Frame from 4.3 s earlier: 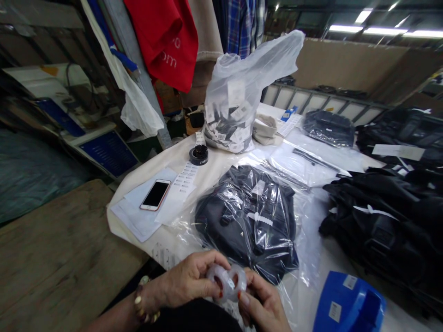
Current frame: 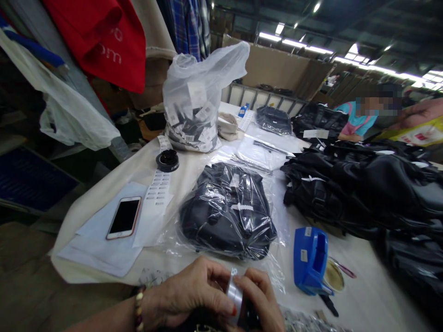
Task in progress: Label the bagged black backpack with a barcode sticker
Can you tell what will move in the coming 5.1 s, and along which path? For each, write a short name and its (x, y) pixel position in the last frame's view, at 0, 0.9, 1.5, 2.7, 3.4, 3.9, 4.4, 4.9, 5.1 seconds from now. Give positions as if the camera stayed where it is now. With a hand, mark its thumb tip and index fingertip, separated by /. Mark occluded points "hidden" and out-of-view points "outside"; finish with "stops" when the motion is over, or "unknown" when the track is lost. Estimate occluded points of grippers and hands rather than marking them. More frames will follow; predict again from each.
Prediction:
stacked clear tape rolls: (233, 299) (205, 293) (196, 291) (186, 292) (189, 296) (197, 288) (229, 294) (282, 291) (295, 294)
black tape dispenser core: hidden (237, 323) (211, 305) (200, 307) (196, 307) (203, 300) (234, 308) (280, 289) (285, 290)
left hand: (233, 318)/(242, 299) (203, 316)/(218, 289) (190, 317)/(206, 290) (175, 319)/(201, 295) (178, 316)/(195, 302) (188, 317)/(206, 293) (227, 319)/(231, 307) (282, 301)/(284, 291) (288, 296)/(294, 293)

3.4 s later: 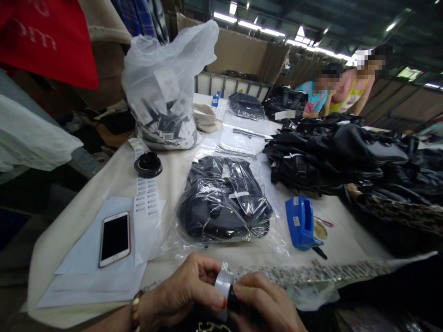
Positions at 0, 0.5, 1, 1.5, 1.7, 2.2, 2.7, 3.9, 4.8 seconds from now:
stacked clear tape rolls: (224, 290) (228, 280) (253, 274) (289, 256) (298, 255) (296, 252) (297, 250) stops
black tape dispenser core: (234, 297) (239, 288) (261, 284) (288, 255) (291, 254) (296, 252) (297, 249) stops
left hand: (221, 312)/(231, 293) (230, 308)/(237, 281) (259, 296)/(258, 284) (292, 264)/(291, 255) (293, 258)/(297, 254) (295, 255)/(297, 246) (299, 254)/(295, 242) (298, 251)/(297, 244) (298, 238)/(293, 246)
right hand: (233, 309)/(228, 296) (244, 306)/(241, 288) (261, 298)/(262, 281) (314, 279)/(316, 290) (313, 271)/(309, 269) (305, 252)/(299, 254) (306, 249)/(300, 255) (306, 251)/(297, 249) (306, 249)/(299, 249)

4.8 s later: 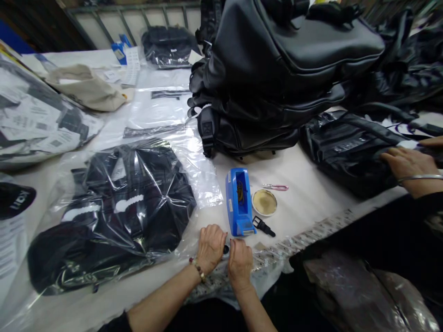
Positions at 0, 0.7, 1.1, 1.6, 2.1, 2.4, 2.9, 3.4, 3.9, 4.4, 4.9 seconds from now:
stacked clear tape rolls: (226, 248) (226, 247) (224, 248) (224, 251) (225, 251) (223, 249) (223, 250) (222, 250) (215, 257) (199, 276) (149, 328)
black tape dispenser core: (226, 249) (226, 247) (224, 248) (224, 250) (225, 250) (223, 250) (223, 249) (222, 250) (213, 258) (201, 277) (142, 327)
left hand: (223, 233)/(223, 241) (222, 234)/(227, 229) (220, 230)/(224, 228) (219, 232)/(221, 231) (224, 234)/(221, 234) (222, 234)/(219, 235) (219, 234)/(222, 234) (220, 233)/(222, 235) (217, 234)/(220, 235) (181, 241)/(191, 240) outside/(167, 304)
right hand: (234, 244)/(229, 243) (234, 242)/(229, 241) (233, 242)/(228, 241) (231, 248)/(226, 242) (231, 246)/(226, 239) (229, 246)/(226, 242) (230, 245)/(226, 242) (230, 245)/(225, 243) (216, 256)/(216, 254) (202, 281)/(202, 267) (164, 331)/(175, 299)

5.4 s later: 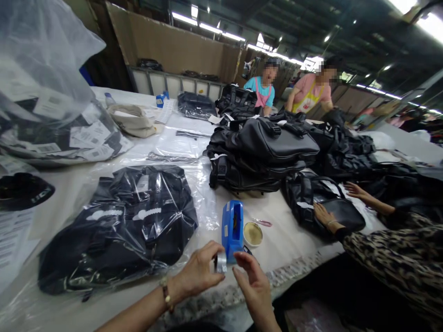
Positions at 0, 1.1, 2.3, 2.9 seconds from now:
stacked clear tape rolls: (221, 262) (238, 223) stops
left hand: (219, 274)/(226, 256) (236, 226)/(242, 218) (227, 234)/(237, 221) (212, 254)/(222, 244)
right hand: (236, 270)/(238, 257) (257, 253)/(253, 253) (245, 234)/(241, 239) (245, 264)/(241, 262)

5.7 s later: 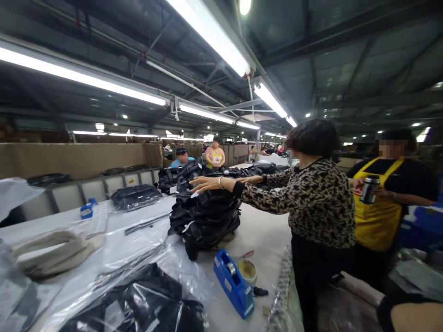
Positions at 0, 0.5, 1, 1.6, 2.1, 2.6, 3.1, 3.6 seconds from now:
black backpack in clear plastic bag: (142, 309) (142, 309) (142, 309) outside outside outside outside outside

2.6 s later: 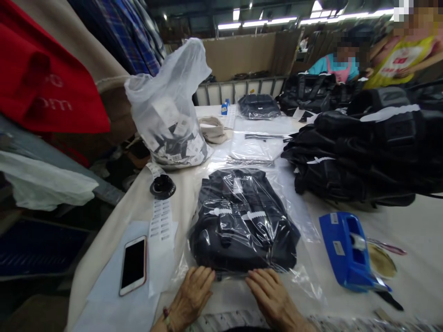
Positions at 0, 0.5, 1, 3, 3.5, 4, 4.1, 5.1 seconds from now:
left hand: (206, 289)/(215, 277) (197, 279)/(200, 286) (205, 286)/(207, 287) unknown
right hand: (263, 291)/(247, 282) (234, 284)/(230, 289) (231, 281)/(226, 289) (395, 285)/(392, 291) (390, 310)/(386, 312) (242, 300)/(247, 308) (234, 297)/(239, 306) (207, 263)/(210, 256)

